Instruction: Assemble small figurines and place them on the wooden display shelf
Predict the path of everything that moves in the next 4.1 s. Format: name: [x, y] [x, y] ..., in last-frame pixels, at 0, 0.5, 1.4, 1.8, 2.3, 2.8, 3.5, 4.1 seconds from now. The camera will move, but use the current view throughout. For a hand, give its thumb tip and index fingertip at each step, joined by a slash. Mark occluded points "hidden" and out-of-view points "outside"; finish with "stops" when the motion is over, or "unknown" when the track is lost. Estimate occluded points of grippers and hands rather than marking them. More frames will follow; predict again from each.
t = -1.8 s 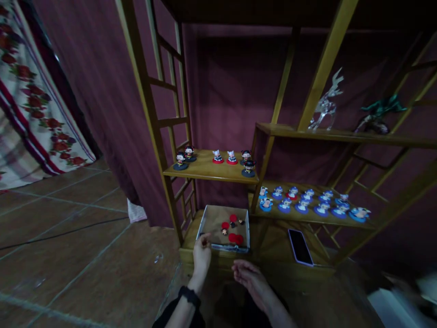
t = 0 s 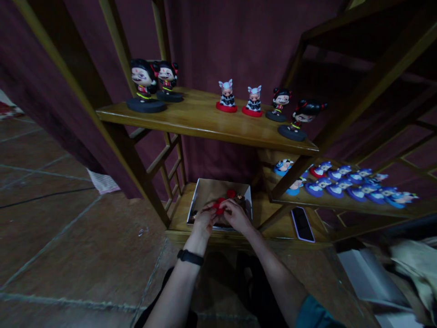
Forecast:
small black-haired figurine: hidden hidden [227, 193] [225, 195] [223, 197] [222, 201] stops
right hand: [227, 212]/[220, 209] [221, 213]/[219, 206] [226, 198]/[228, 190] [229, 196]/[230, 191] [226, 198]/[225, 194] [222, 205]/[217, 197] stops

